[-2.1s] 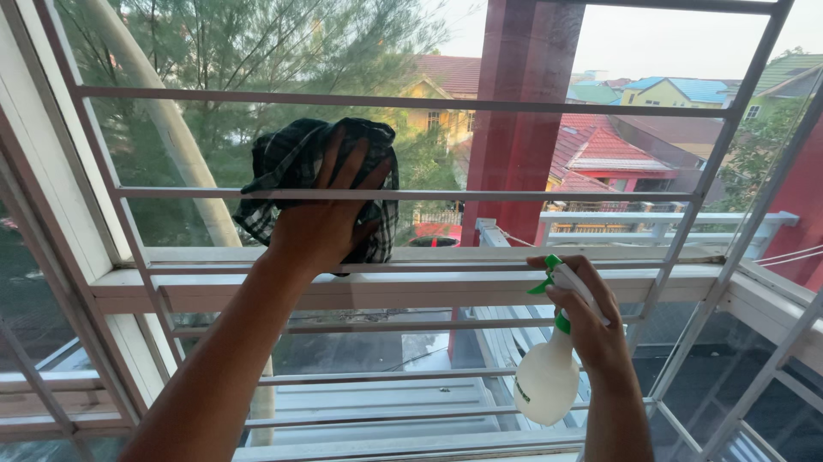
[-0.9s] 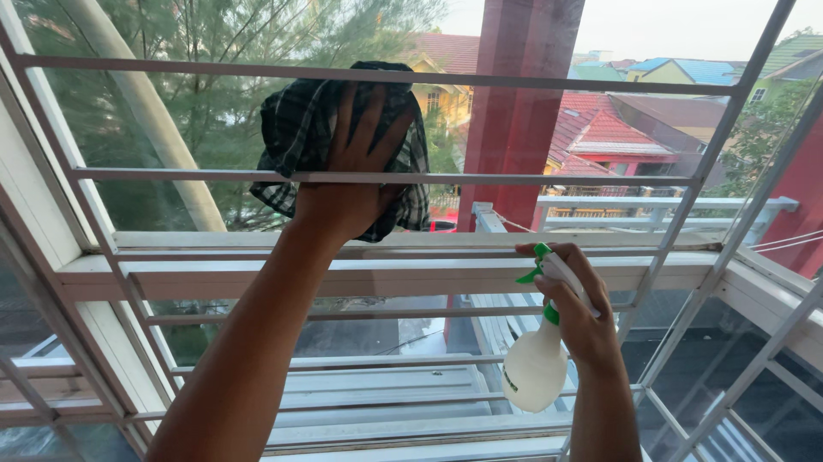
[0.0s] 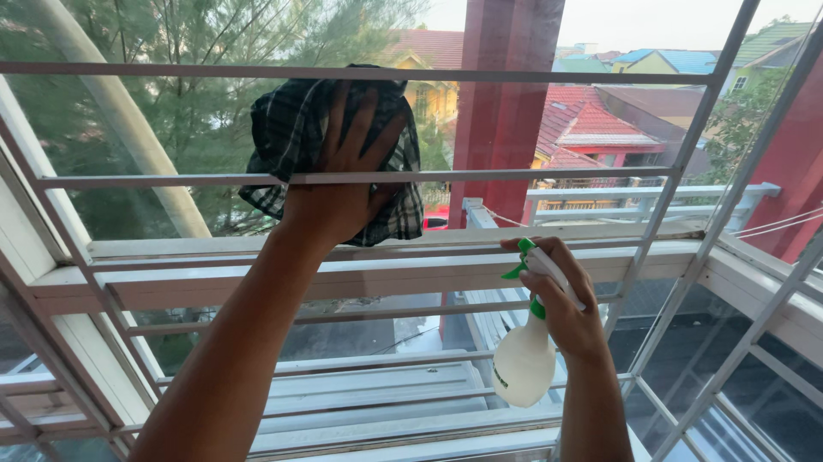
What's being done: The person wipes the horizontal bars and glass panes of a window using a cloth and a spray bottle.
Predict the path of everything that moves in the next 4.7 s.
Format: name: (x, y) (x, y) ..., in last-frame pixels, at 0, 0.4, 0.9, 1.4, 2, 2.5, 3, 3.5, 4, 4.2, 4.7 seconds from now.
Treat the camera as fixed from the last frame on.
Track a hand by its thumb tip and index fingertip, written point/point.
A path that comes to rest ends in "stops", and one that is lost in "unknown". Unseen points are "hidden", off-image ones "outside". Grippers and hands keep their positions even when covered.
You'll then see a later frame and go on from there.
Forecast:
dark plaid cloth: (334, 154) (341, 174) (353, 173) (353, 150) (345, 172) (329, 165) (359, 155) (379, 153) (420, 159) (418, 161) (395, 158)
white spray bottle with green trigger: (527, 343) (530, 345) (526, 343) (524, 342) (543, 335) (541, 346) (540, 362) (555, 372) (583, 372) (585, 375) (583, 362)
left hand: (397, 186)/(405, 120) (403, 215)/(419, 149) (417, 212)/(434, 144) (416, 189)/(425, 113) (409, 215)/(421, 145) (391, 210)/(405, 136) (416, 195)/(432, 121) (443, 192)/(451, 113) (465, 207)/(492, 134) (471, 206)/(491, 130) (460, 200)/(468, 118)
right hand: (529, 278)/(515, 252) (532, 278)/(521, 254) (529, 277)/(515, 252) (524, 276)/(515, 254) (555, 261)/(541, 245) (560, 274)/(545, 257) (584, 274)/(550, 268) (580, 307)/(565, 277) (624, 292)/(605, 271) (623, 295)/(603, 271) (599, 302)/(590, 272)

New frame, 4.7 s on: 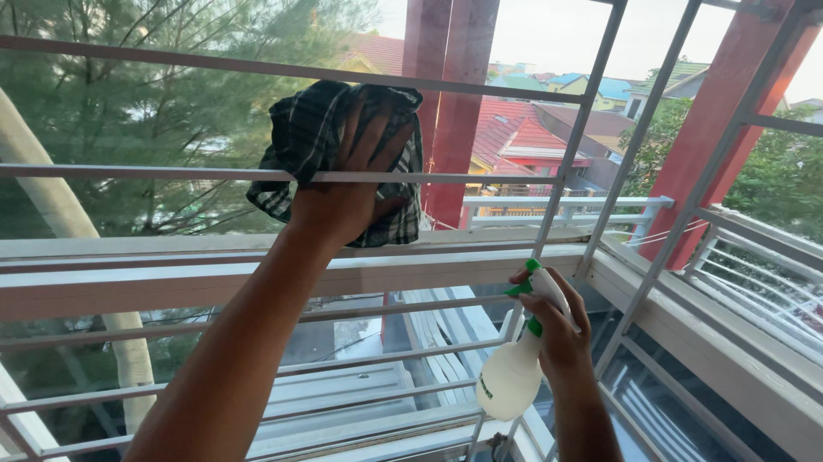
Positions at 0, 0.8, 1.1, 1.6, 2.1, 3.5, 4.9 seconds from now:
dark plaid cloth: (339, 163) (322, 165) (319, 173) (340, 165) (365, 167) (455, 190) (439, 274)
white spray bottle with green trigger: (516, 358) (492, 339) (497, 344) (495, 330) (502, 329) (520, 331) (511, 378)
left hand: (404, 206)/(411, 128) (377, 217)/(397, 143) (373, 223)/(397, 152) (397, 217)/(419, 143) (412, 220)/(436, 147) (482, 201)/(509, 189) (467, 294)/(488, 273)
right hand: (530, 302)/(522, 275) (503, 266)/(493, 240) (512, 257)/(490, 242) (508, 242)/(491, 236) (513, 235)/(493, 233) (527, 235)/(501, 234) (530, 321)/(516, 303)

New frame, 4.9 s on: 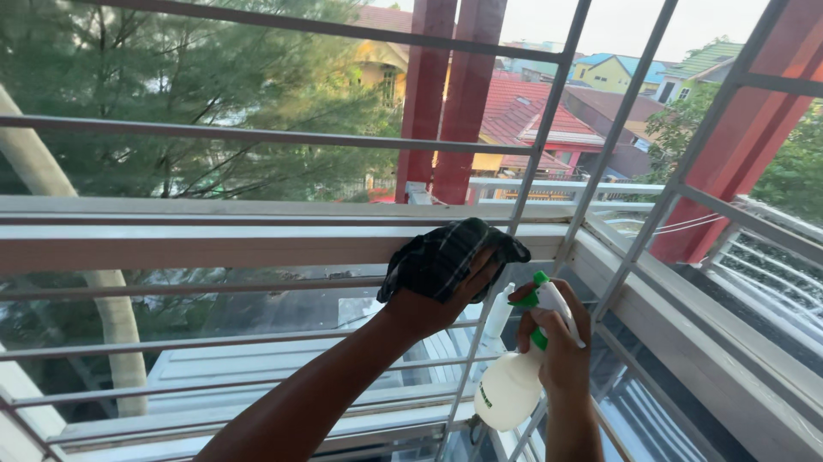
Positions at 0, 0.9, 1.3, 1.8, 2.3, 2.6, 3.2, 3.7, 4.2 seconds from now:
dark plaid cloth: (450, 261) (419, 265) (413, 267) (404, 266) (414, 270) (404, 268) (375, 270) (359, 270) (349, 272)
white spray bottle with green trigger: (517, 368) (499, 375) (499, 379) (499, 379) (486, 373) (484, 372) (480, 371) (477, 377) (460, 375)
left hand: (477, 282)/(500, 262) (447, 279)/(468, 253) (444, 282)/(464, 254) (437, 279)/(452, 251) (446, 282)/(465, 257) (438, 282)/(455, 255) (411, 282)/(429, 252) (399, 290)/(414, 252) (388, 292)/(404, 252)
right hand: (540, 312)/(527, 294) (518, 318)/(502, 300) (518, 321)/(502, 302) (518, 320)/(499, 304) (503, 315)/(487, 296) (502, 315)/(488, 295) (495, 316)/(481, 296) (488, 316)/(473, 294) (468, 300)/(453, 286)

